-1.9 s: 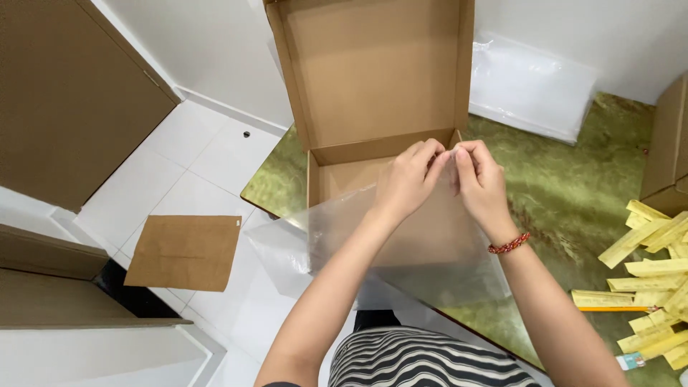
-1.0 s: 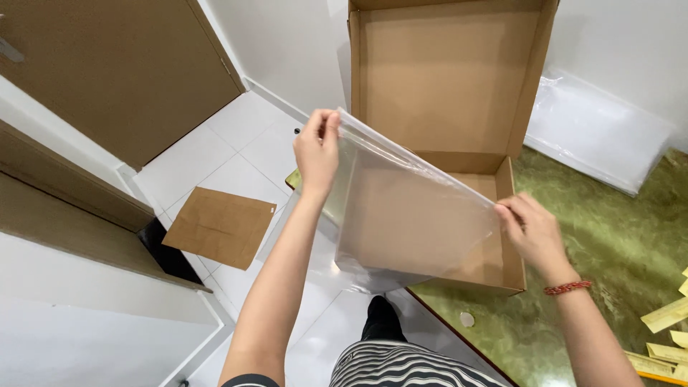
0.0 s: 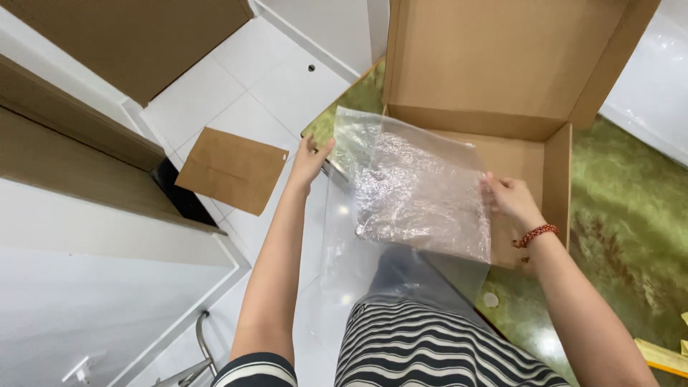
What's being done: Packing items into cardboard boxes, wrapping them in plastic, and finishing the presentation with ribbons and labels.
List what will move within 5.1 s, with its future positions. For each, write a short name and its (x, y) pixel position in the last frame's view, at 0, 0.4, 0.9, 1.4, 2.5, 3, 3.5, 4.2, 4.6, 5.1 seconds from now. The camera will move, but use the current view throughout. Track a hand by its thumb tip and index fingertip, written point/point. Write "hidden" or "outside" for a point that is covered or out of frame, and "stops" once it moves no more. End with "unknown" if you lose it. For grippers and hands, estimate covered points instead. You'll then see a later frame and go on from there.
clear plastic zip bag: (406, 210) (409, 231) (411, 263) (468, 360) (403, 186) (399, 169) (385, 155) (394, 180) (420, 182) outside
left hand: (334, 139)/(311, 135) (338, 209)/(340, 210) (328, 199)/(335, 199) (294, 168)/(314, 155) (335, 155)/(346, 159) (339, 162)/(339, 151) (326, 159)/(316, 140) (336, 213)/(334, 188) (335, 210)/(329, 179) (556, 198)/(584, 153)
right hand: (485, 172)/(485, 184) (478, 233)/(486, 247) (496, 228)/(487, 227) (597, 144)/(594, 148) (480, 179)/(477, 187) (473, 161)/(468, 161) (478, 149)/(474, 145) (469, 194)/(468, 196) (483, 205)/(478, 204) outside

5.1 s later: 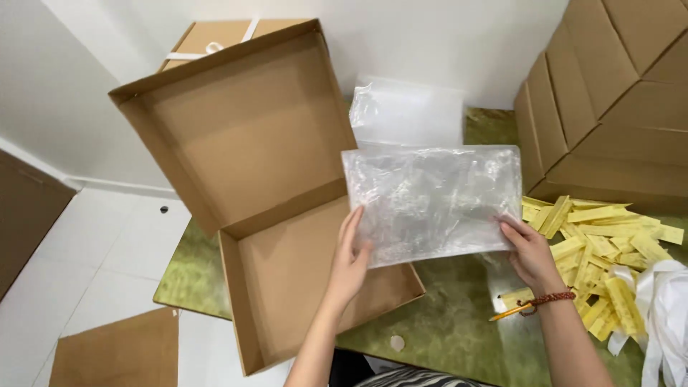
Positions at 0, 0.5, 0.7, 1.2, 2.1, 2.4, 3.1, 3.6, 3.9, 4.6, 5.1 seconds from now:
clear plastic zip bag: (433, 202) (444, 107) (424, 99) (412, 96) (375, 163) stops
plain cardboard box: (285, 210) (285, 210) (285, 210) (285, 210) (297, 208) (294, 213) (321, 246) (317, 254) (317, 247) (319, 241) (315, 240)
left hand: (371, 247)/(362, 207) (394, 182)/(400, 157) (386, 214)/(394, 197) (369, 232)/(368, 215) (257, 326)/(234, 310) (235, 343)/(238, 326) (236, 322)/(236, 312) (223, 330)/(225, 323) (253, 321)/(240, 307) (129, 330)/(179, 279) (117, 325)/(165, 285)
right hand: (503, 225)/(501, 214) (486, 153)/(486, 148) (466, 137)/(465, 132) (454, 139)/(472, 125) (351, 126)/(357, 131) (358, 139)/(372, 154) (410, 204)/(415, 152) (429, 279)/(407, 264) (426, 282)/(403, 263) (418, 209)/(422, 185) (478, 194)/(431, 185)

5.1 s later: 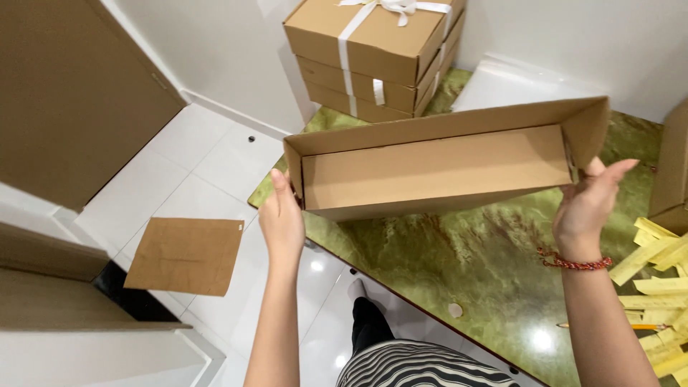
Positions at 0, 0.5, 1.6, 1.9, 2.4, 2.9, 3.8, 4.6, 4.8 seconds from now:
plain cardboard box: (439, 163) (434, 162) (434, 169) (454, 191) (565, 140) outside outside outside hidden
left hand: (273, 174)/(298, 166) (288, 166)/(283, 139) (311, 190)/(296, 165) (330, 185)/(322, 171) (397, 148)/(393, 127) outside outside outside (677, 141)/outside
right hand: (629, 164)/(568, 149) (620, 151)/(580, 113) (560, 158)/(568, 138) (577, 186)/(582, 174) outside unknown

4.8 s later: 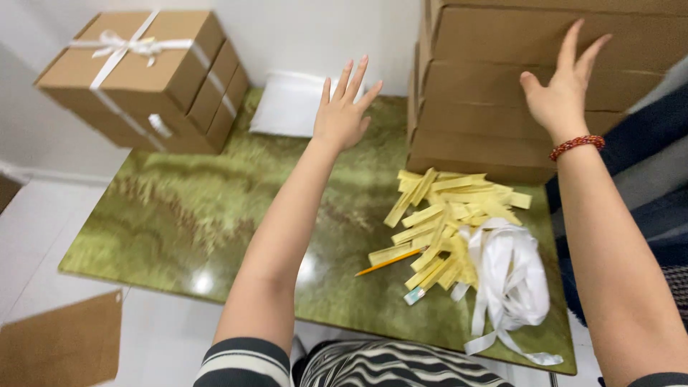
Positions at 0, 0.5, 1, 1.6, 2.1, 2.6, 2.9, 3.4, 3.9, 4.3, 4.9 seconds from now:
cardboard box tied with white ribbon: (129, 56) (129, 56) (129, 56) (129, 56) (131, 51) (155, 90) (153, 141) (135, 205) (169, 219) (183, 211) (194, 212)
yellow paper label: (147, 41) (147, 41) (147, 41) (147, 41) (147, 41) (147, 41) (147, 41) (147, 41) (147, 41) (239, 201) (242, 189)
left hand: (366, 119)/(381, 83) (232, 264)/(224, 245) (201, 261)/(185, 227) (177, 236)/(167, 204) (170, 223)/(163, 200) (126, 210)/(135, 209) (12, 193)/(54, 196) (21, 259)/(41, 261) (69, 237)/(87, 248) (95, 226)/(110, 229) (114, 231)/(101, 232)
right hand: (523, 75)/(581, 19) (300, 218)/(311, 191) (217, 211)/(229, 206) (183, 101)/(198, 118) (137, 63)/(179, 85) (198, 116)/(222, 121) (237, 156)/(241, 155) (219, 198)/(223, 190) (242, 202)/(251, 193) (220, 193)/(229, 187) (231, 178)/(237, 175)

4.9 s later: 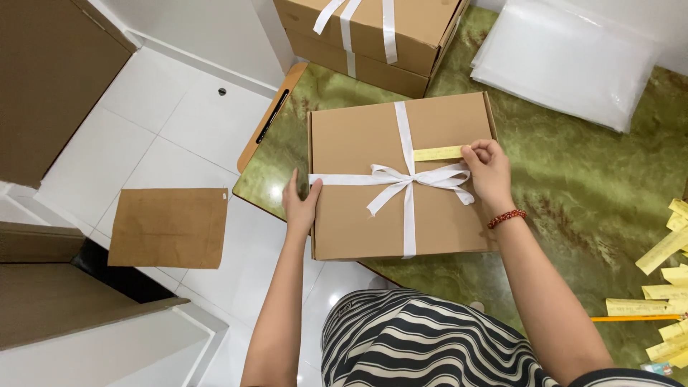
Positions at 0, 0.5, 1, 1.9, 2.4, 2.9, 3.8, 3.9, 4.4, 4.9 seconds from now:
yellow paper label: (439, 154) (454, 161) (461, 176) (451, 177) (451, 177) (462, 167) (472, 159) (472, 162) (471, 173) (470, 174)
left hand: (322, 179)/(296, 168) (438, 168)/(434, 151) (442, 185)/(444, 182) (435, 181)/(433, 164) (440, 178)/(445, 166) (452, 167)/(458, 150) (481, 176)/(476, 156) (480, 179)/(477, 161) (473, 189)/(468, 176) (461, 186)/(458, 175)
right hand: (463, 150)/(468, 147) (479, 163)/(485, 156) (487, 175)/(489, 171) (473, 173)/(476, 162) (471, 175)/(473, 161) (474, 170)/(474, 164) (478, 162)/(480, 162) (478, 162)/(480, 160) (485, 164)/(495, 169) (484, 170)/(497, 173)

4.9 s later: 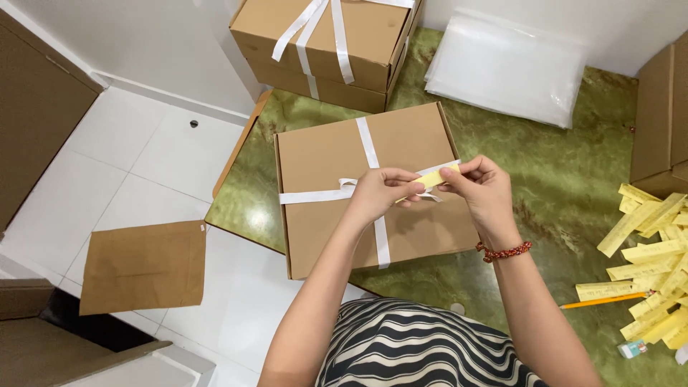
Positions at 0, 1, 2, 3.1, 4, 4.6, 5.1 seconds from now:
yellow paper label: (435, 177) (438, 178) (444, 199) (599, 259) outside outside outside
left hand: (423, 188)/(420, 178) (419, 180)/(418, 173) (439, 196)/(441, 193) (591, 235)/(583, 246) (684, 292)/(677, 294) outside outside
right hand: (443, 170)/(455, 172) (450, 178)/(470, 177) (446, 200)/(443, 201) (620, 274)/(614, 267) outside outside outside

